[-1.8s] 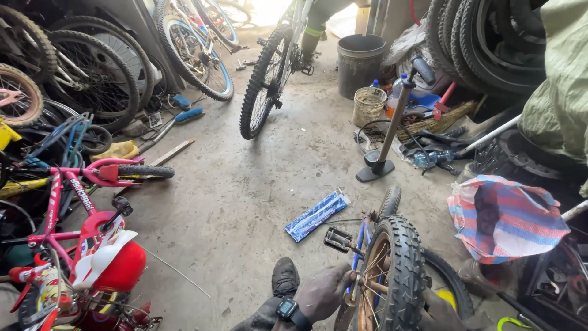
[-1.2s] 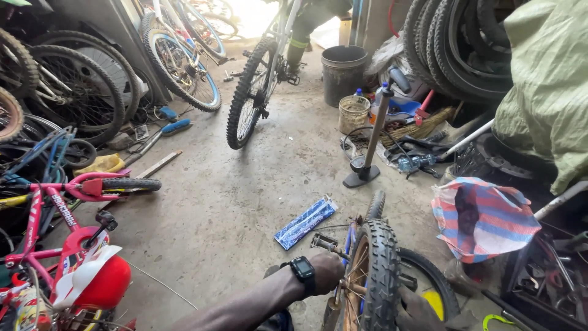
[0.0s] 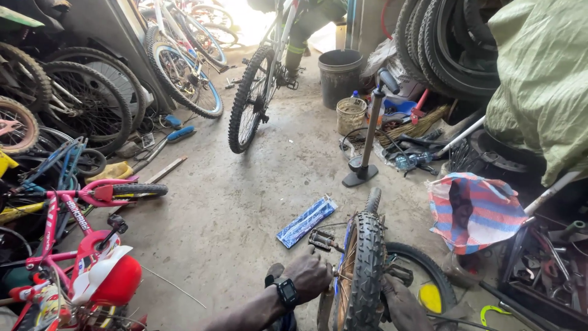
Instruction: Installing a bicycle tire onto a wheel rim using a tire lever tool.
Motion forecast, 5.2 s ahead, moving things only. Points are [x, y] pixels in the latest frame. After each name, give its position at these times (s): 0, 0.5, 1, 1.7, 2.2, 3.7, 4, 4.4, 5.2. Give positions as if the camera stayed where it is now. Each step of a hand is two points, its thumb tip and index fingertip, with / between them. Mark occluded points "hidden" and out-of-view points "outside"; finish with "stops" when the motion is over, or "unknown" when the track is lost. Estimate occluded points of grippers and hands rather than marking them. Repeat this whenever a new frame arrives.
small blue bicycle with knobby tire: [360, 268] [361, 261] [353, 279] [356, 283] [355, 288] [368, 282] [349, 290] outside [348, 290]
L-shaped metal socket wrench: hidden hidden hidden hidden hidden [307, 279] outside outside [291, 314]
left hand: [333, 281]/[313, 278] [325, 272]/[321, 275] [315, 288]/[311, 288] [326, 268]/[314, 272] [328, 272]/[323, 269] [309, 281]/[305, 276] outside outside [308, 274]/[320, 271]
right hand: [383, 276]/[372, 289] [386, 280]/[377, 278] [377, 293]/[367, 304] [379, 277]/[371, 291] [394, 279]/[384, 307] outside outside outside [392, 283]/[387, 275]

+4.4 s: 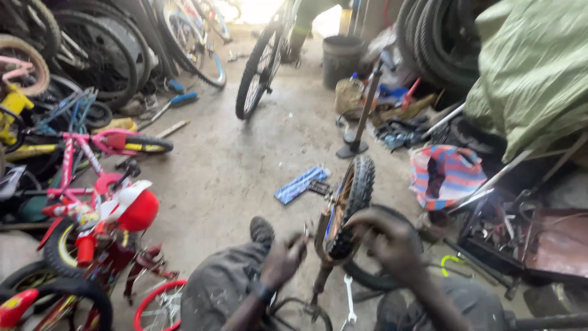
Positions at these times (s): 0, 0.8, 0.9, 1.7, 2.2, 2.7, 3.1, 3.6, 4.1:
L-shaped metal socket wrench: [300, 244] [299, 219] [297, 222] [299, 226] [301, 212] [299, 215] [299, 219] [296, 227] [310, 249]
left hand: [304, 241]/[309, 242] [314, 192]/[323, 192] [313, 193]/[322, 193] [315, 193]/[322, 196] [292, 173]/[304, 173] [270, 171]/[291, 176] [290, 179]/[306, 181] [320, 189]/[322, 196] [310, 217]/[317, 226]
right hand: [356, 233]/[351, 225] [378, 193]/[375, 189] [379, 192]/[376, 189] [381, 192]/[377, 190] [384, 196]/[380, 193] [335, 275]/[327, 266] [333, 277]/[329, 271] [363, 252]/[367, 251] [377, 252]/[375, 256]

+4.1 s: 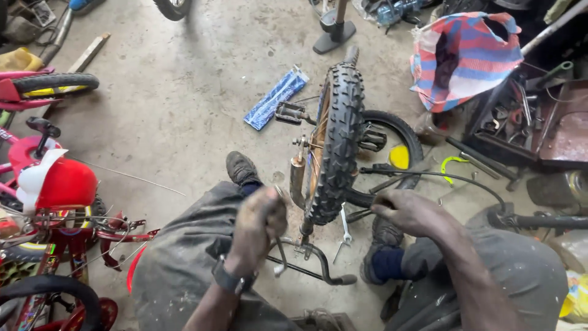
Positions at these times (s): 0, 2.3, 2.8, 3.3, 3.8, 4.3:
grey bowl of small parts: hidden [468, 313] [468, 313] [471, 300] [473, 312] [441, 309]
left hand: [272, 191]/[285, 203] [371, 217]/[374, 209] outside [545, 269]/[539, 264] [561, 313]/[562, 313] outside
right hand: [375, 210]/[373, 210] [498, 278]/[486, 267] [539, 302]/[527, 292] [503, 310]/[492, 303] [490, 328]/[478, 322] outside

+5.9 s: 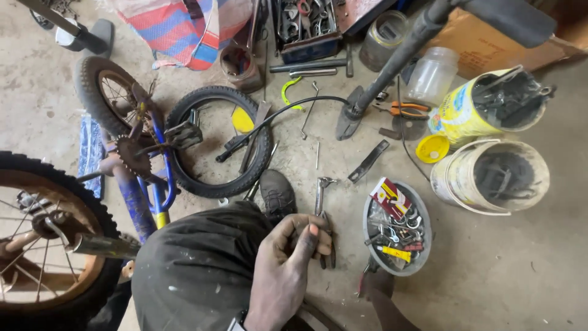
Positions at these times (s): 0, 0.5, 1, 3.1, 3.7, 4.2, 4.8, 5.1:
red-handled pliers: [367, 276] [342, 284] outside outside outside outside outside outside
left hand: [315, 233]/[324, 230] [324, 257]/[334, 240] outside outside outside [12, 303]/outside outside [6, 302]/outside
right hand: [364, 273]/[366, 273] [341, 281]/[340, 282] [247, 301]/[219, 271] outside outside outside outside outside

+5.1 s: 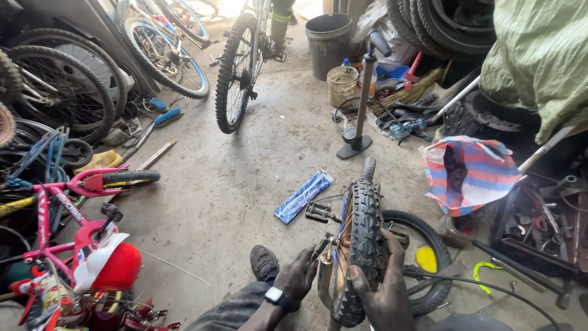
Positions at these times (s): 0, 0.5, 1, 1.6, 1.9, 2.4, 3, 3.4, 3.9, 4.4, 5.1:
red-handled pliers: [317, 253] [316, 254] [316, 252] [312, 261] [294, 244] [310, 235] [308, 235] [314, 229] [327, 235] [329, 234] [306, 229]
left hand: [315, 262]/[313, 243] [314, 268]/[310, 263] [314, 258]/[315, 242] [309, 277]/[308, 275] [307, 241]/[315, 248] [332, 244]/[333, 245] [326, 243]/[328, 246] [325, 239]/[323, 233] [331, 248]/[332, 234] [328, 239]/[334, 231] [323, 232]/[320, 246]
right hand: [354, 270]/[381, 230] [356, 268]/[381, 229] [355, 267]/[380, 229] [350, 270]/[377, 229] [352, 269]/[379, 228] [410, 249]/[400, 239] [383, 250]/[381, 260] [386, 248]/[382, 252] [385, 248]/[388, 244] [385, 248]/[381, 255] [385, 249]/[379, 256]

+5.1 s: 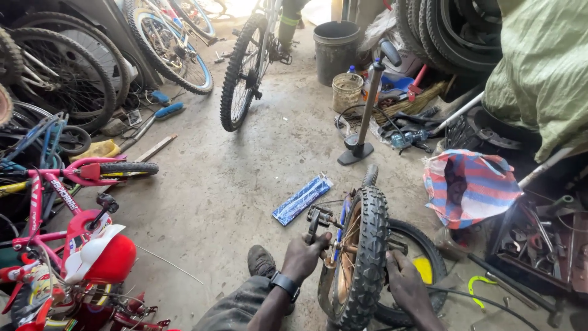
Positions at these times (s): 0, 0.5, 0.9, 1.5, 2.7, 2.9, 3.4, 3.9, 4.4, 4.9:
small blue bicycle with knobby tire: [358, 256] [364, 237] [363, 232] [363, 234] [362, 235] [362, 234] [364, 237] [363, 236] [364, 238] [361, 241]
left hand: [328, 237]/[325, 251] [333, 244]/[332, 240] [330, 244]/[329, 248] [333, 237]/[328, 247] [332, 239]/[328, 243] [331, 241]/[330, 244] [332, 248]/[330, 243] [332, 243]/[329, 243] [331, 242]/[330, 251] [329, 237]/[325, 250]
right hand: [390, 256]/[384, 263] [392, 252]/[385, 256] [390, 254]/[384, 258] [390, 256]/[385, 258] [390, 257]/[386, 254] stops

